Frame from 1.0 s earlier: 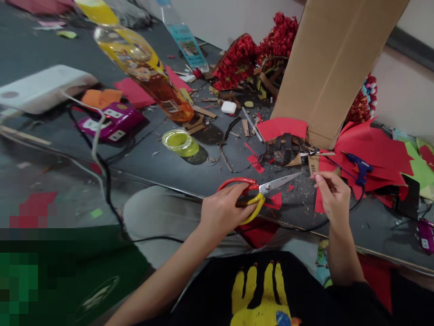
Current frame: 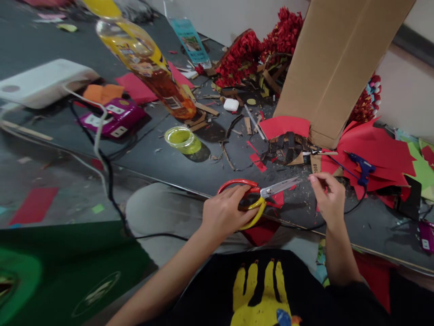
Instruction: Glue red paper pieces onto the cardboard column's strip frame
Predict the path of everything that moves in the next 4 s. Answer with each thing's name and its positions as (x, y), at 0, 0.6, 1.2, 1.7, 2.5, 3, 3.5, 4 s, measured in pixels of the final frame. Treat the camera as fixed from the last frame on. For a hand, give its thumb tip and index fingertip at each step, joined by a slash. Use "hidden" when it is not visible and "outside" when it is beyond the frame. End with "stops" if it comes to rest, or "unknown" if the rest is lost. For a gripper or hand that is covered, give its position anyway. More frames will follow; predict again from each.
red and yellow handled scissors: (258, 196) (229, 161) (237, 151) (234, 152) (234, 153) stops
cardboard strip frame with red paper and black band: (287, 136) (287, 136) (287, 136) (287, 136) (329, 130) (335, 135) (339, 134) (322, 140)
left hand: (258, 200)/(251, 187) (230, 168)/(225, 157) (235, 158)/(231, 148) (235, 160)/(229, 151) (232, 160)/(229, 152) unknown
right hand: (313, 178)/(309, 180) (358, 249)/(356, 244) (336, 201)/(332, 199) (293, 154)/(287, 155) (330, 159)/(322, 157) (329, 164)/(327, 163) (334, 165)/(329, 166) (345, 173)/(324, 170)

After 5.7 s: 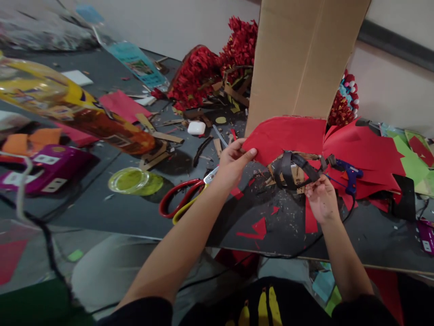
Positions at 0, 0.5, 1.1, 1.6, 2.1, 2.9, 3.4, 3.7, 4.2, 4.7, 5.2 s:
cardboard strip frame with red paper and black band: (290, 152) (292, 153) (294, 151) (272, 168) (264, 151) (254, 140) (244, 130) (254, 136) (254, 136) (264, 136) (279, 152)
thin blue paintbrush: hidden hidden hidden (317, 173) (317, 173) (317, 173) (317, 173) (323, 174) (330, 170) (358, 146) (311, 168)
left hand: (256, 150)/(253, 142) (259, 155)/(255, 145) (256, 151)/(255, 139) (234, 136)/(247, 129) (234, 139)/(231, 125) (229, 130)/(243, 136) (228, 137)/(234, 138) (233, 137)/(238, 137) (233, 136)/(239, 137) (244, 138)/(241, 136) (253, 148)/(251, 143)
right hand: (321, 186)/(317, 184) (318, 176)/(317, 180) (318, 180)/(319, 179) (299, 196)/(298, 195) (309, 185)/(307, 182) (310, 186)/(303, 183) (319, 185)/(317, 181) (340, 183)/(339, 183) (337, 179)/(337, 180) (352, 167)/(353, 161) (336, 180)/(326, 173)

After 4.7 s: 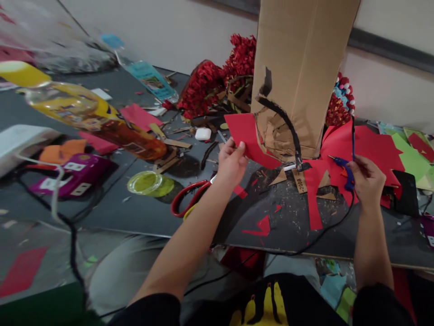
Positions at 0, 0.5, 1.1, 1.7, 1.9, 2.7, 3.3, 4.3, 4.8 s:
cardboard strip frame with red paper and black band: (264, 138) (279, 151) (279, 152) (279, 152) (274, 149) (274, 150) (274, 150) (265, 146) (266, 146)
thin blue paintbrush: (353, 143) (310, 166) (304, 167) (300, 168) (300, 167) (303, 168) (300, 169) outside (423, 196)
left hand: (247, 140)/(244, 138) (255, 149)/(253, 144) (255, 150)/(253, 145) (251, 149)/(249, 146) (249, 148)/(247, 143) (249, 150)/(247, 143) (251, 149)/(248, 143) (249, 146)/(244, 141) (250, 146)/(244, 141)
right hand: (350, 163)/(351, 158) (336, 177)/(325, 170) (328, 179)/(317, 172) (326, 180)/(313, 171) (327, 180)/(314, 171) (330, 181)/(317, 174) (328, 182)/(315, 175) outside (425, 195)/(418, 193)

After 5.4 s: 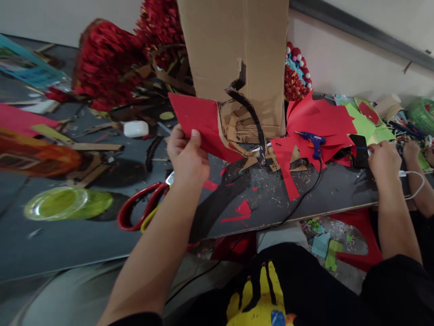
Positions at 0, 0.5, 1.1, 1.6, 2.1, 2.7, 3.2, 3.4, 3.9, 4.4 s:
cardboard strip frame with red paper and black band: (222, 127) (220, 126) (230, 129) (232, 128) stops
thin blue paintbrush: (376, 157) (381, 164) (303, 157) (279, 137) (275, 142) stops
left hand: (200, 128)/(192, 125) (200, 129)/(192, 125) (200, 129)/(198, 123) (198, 128)/(197, 121) (201, 130)/(199, 123) (204, 132)/(202, 125) stops
right hand: (370, 150)/(366, 149) (394, 166)/(388, 163) (323, 161)/(316, 159) (301, 140)/(293, 136) (297, 145)/(290, 141) stops

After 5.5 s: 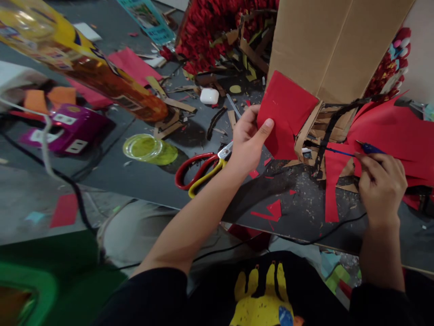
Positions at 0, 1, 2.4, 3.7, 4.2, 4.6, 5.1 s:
cardboard strip frame with red paper and black band: (303, 123) (299, 120) (304, 137) stops
left hand: (271, 121)/(270, 112) (266, 118)/(266, 110) (279, 123)/(277, 117) (275, 118)/(271, 116) (275, 118)/(272, 116) (278, 120)/(272, 119) (279, 121)/(274, 122)

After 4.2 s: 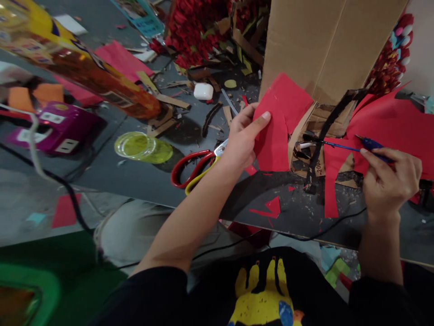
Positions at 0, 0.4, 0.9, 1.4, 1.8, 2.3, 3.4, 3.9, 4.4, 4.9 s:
thin blue paintbrush: (335, 145) (331, 148) (331, 148) (330, 149) (332, 145) (330, 148) (330, 147) (331, 146) (342, 143) (342, 139)
right hand: (370, 156)/(362, 151) (365, 160)/(354, 152) (363, 162)/(351, 151) (361, 163)/(348, 152) (365, 159)/(357, 151) (364, 159)/(353, 152) (362, 160)/(351, 152) (364, 159)/(354, 151) (372, 157)/(363, 148) (358, 159)/(354, 146)

